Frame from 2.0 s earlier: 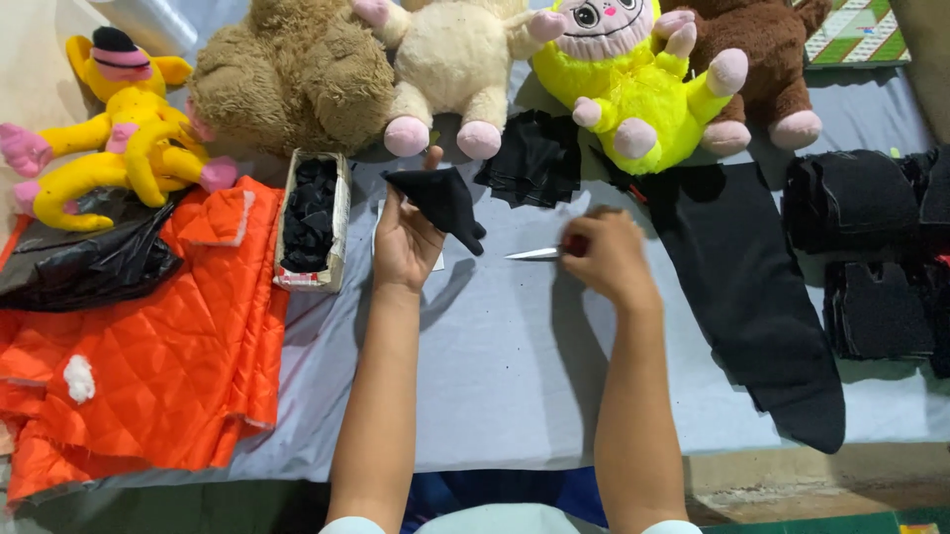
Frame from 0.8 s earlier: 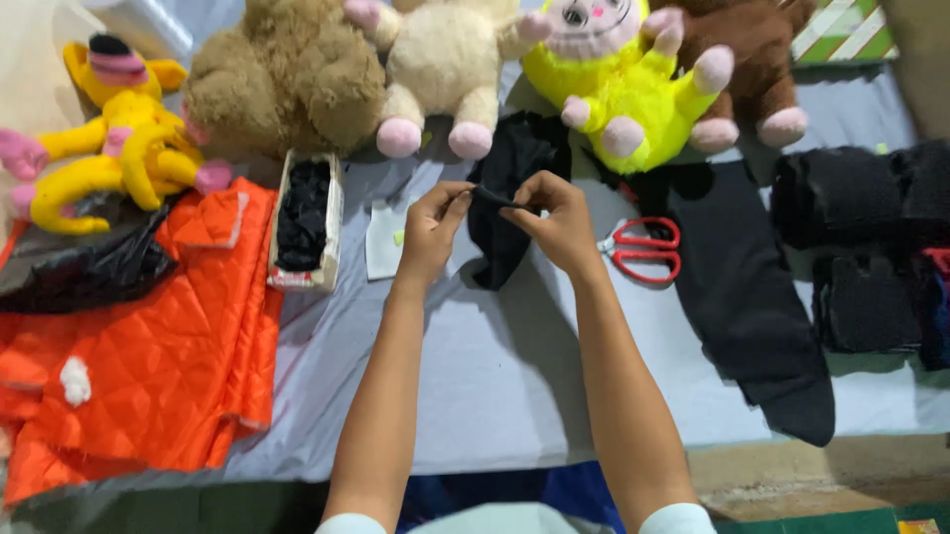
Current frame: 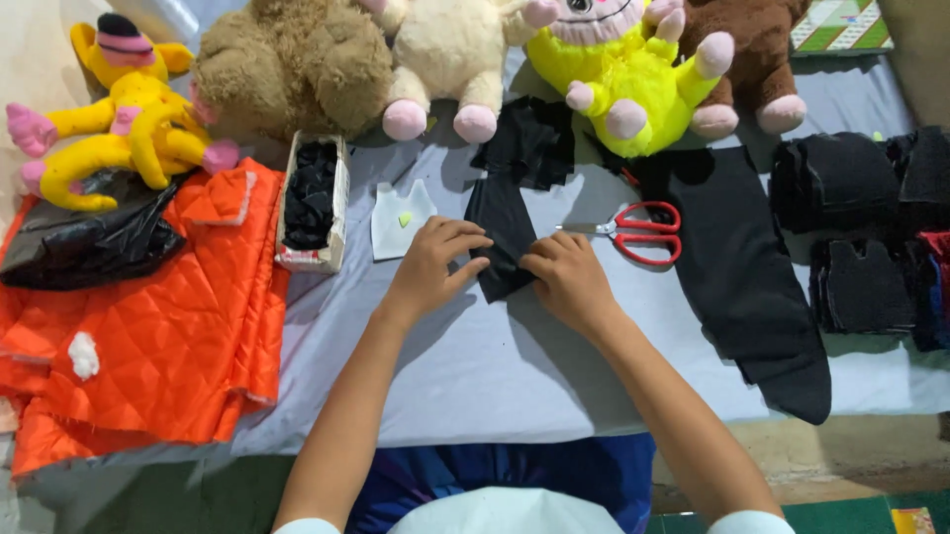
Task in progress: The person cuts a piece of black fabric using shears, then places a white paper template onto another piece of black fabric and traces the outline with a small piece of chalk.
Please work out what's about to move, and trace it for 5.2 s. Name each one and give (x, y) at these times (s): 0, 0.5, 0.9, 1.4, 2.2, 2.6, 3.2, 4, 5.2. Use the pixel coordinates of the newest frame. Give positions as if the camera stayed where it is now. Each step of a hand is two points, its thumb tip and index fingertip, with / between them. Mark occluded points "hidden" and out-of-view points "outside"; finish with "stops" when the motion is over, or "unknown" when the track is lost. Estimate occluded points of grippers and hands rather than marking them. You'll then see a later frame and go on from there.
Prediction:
small black fabric rectangle: (502, 237) (521, 256) stops
white paper template: (402, 224) (402, 224) (402, 224) (402, 224) (402, 224) (402, 224) (402, 224) (402, 224) (429, 231)
small yellow chalk piece: (404, 220) (404, 220) (404, 220) (404, 220) hidden hidden hidden (391, 234) (550, 248)
left hand: (491, 259)/(491, 244) (488, 249)/(488, 225) (510, 315)/(501, 234) (513, 307)/(488, 225) (445, 228)/(426, 197) (407, 217)/(412, 211) (402, 224)/(406, 216) (394, 241)/(401, 222) (453, 245)/(416, 204)
right hand: (541, 282)/(524, 266) (544, 298)/(544, 293) (533, 284)/(532, 229) (528, 296)/(533, 230) (552, 249)/(575, 192) (555, 241)/(572, 196) (558, 238)/(573, 203) (559, 235)/(573, 207) (546, 247)/(550, 257)

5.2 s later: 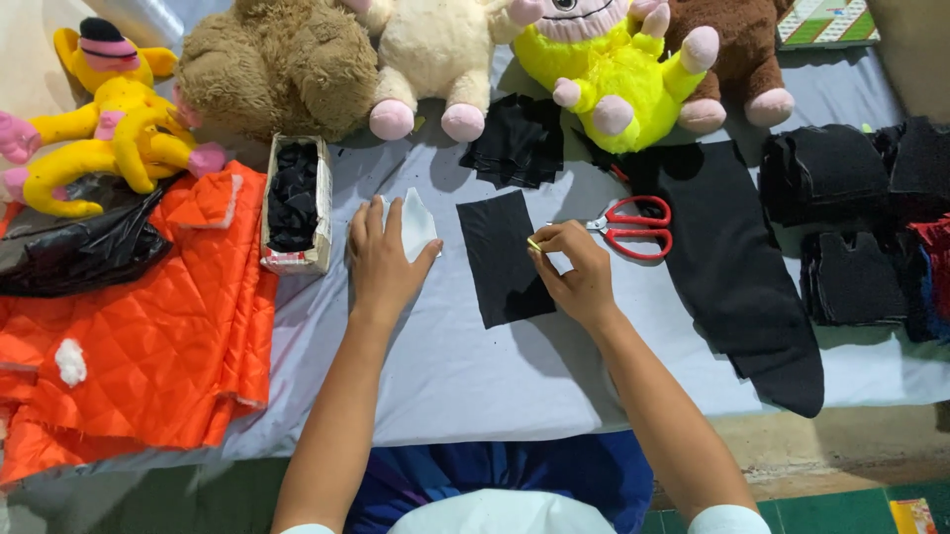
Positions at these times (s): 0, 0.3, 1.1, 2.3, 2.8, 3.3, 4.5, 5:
white paper template: (410, 230) (406, 231) (404, 230) (425, 249) (423, 249) (478, 232) (492, 255) (501, 243)
small yellow chalk piece: (534, 245) (539, 250) (539, 246) (534, 248) (533, 249) (527, 222) hidden hidden
left hand: (439, 243)/(400, 202) (440, 243)/(402, 203) (432, 242)/(369, 200) (449, 269)/(402, 236) (449, 266)/(398, 226) (479, 211)/(454, 216) (467, 204)/(465, 251) (467, 206)/(457, 198)
right hand: (532, 243)/(536, 254) (533, 242)/(541, 256) (532, 245)/(530, 240) (538, 245)/(535, 239) (536, 245)/(535, 238) (541, 217)/(521, 212) (497, 254)/(515, 273) (528, 222)/(532, 248)

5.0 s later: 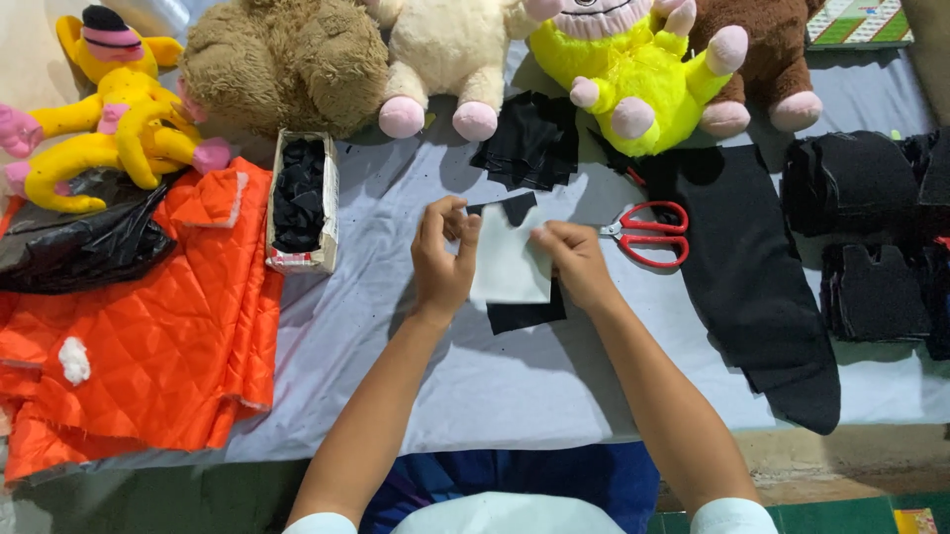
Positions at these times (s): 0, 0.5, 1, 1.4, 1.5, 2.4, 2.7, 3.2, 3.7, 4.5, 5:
white paper template: (511, 258) (533, 221) (539, 214) (502, 193) (497, 194) (523, 217) (507, 200) (514, 248) (513, 261) stops
left hand: (476, 215)/(465, 206) (509, 238)/(506, 214) (533, 246)/(520, 210) (499, 232)/(500, 232) (486, 226)/(489, 219) (502, 226)/(498, 203) (468, 214)/(459, 201) (477, 220)/(480, 206) (488, 246)/(484, 217) (493, 258)/(489, 226) (497, 255)/(490, 222)
right hand: (538, 230)/(541, 257) (568, 207)/(562, 233) (566, 201)/(559, 226) (520, 237)/(521, 214) (539, 224)/(552, 190) (523, 235)/(517, 234) (520, 231)/(542, 250) (537, 242)/(536, 251) (556, 230)/(563, 231) (569, 218)/(572, 218) (567, 221)/(570, 221)

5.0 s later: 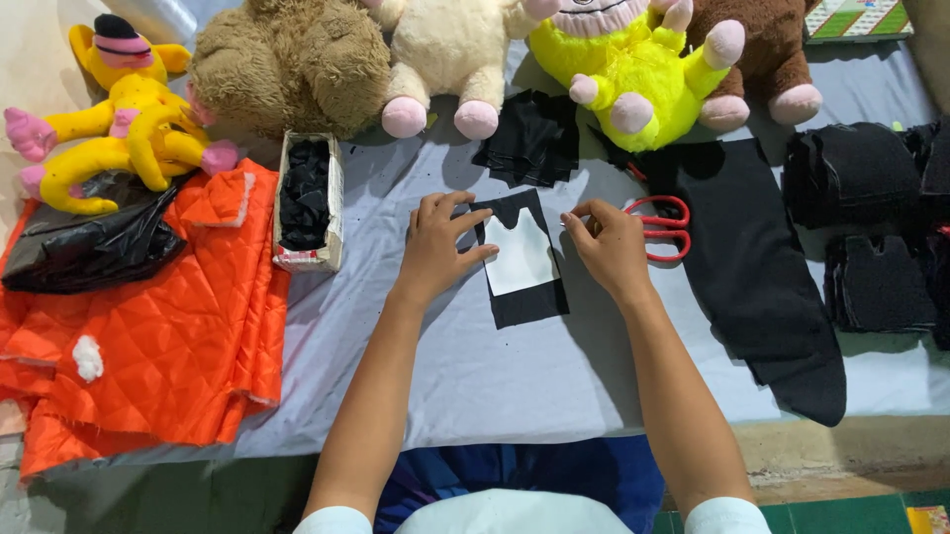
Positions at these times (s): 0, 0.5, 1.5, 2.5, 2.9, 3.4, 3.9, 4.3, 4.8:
left hand: (500, 249)/(492, 217) (483, 225)/(484, 204) (538, 269)/(540, 250) (511, 234)/(513, 213) (535, 286)/(528, 246) (509, 245)/(501, 208) (492, 242)/(462, 194) stops
right hand: (569, 215)/(572, 215) (574, 206)/(579, 209) (616, 193)/(609, 171) (620, 181)/(616, 176) (615, 186)/(613, 181) (590, 220)/(571, 201) (511, 259)/(527, 215) stops

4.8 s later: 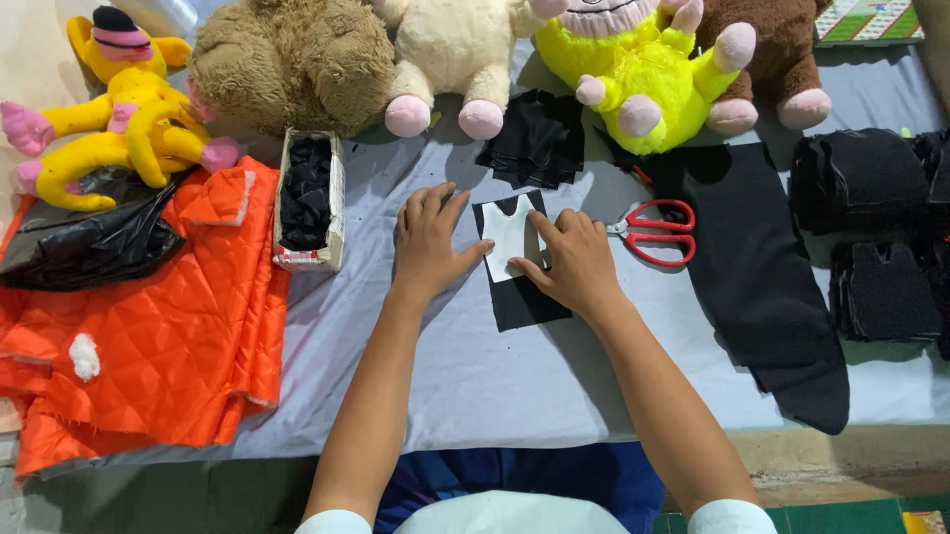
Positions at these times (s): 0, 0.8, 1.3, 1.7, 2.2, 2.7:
small yellow chalk piece: hidden hidden (590, 195) (591, 196) (573, 205) (568, 214)
left hand: (494, 243)/(467, 197) (496, 225)/(488, 199) (537, 256)/(534, 226) (535, 256)/(535, 229) (543, 251)/(539, 231) (543, 251)/(540, 222)
right hand: (515, 257)/(531, 215) (598, 217)/(580, 189) (595, 203)/(593, 193) (592, 198)/(595, 191) (575, 208)/(577, 204) (575, 218)/(573, 208)

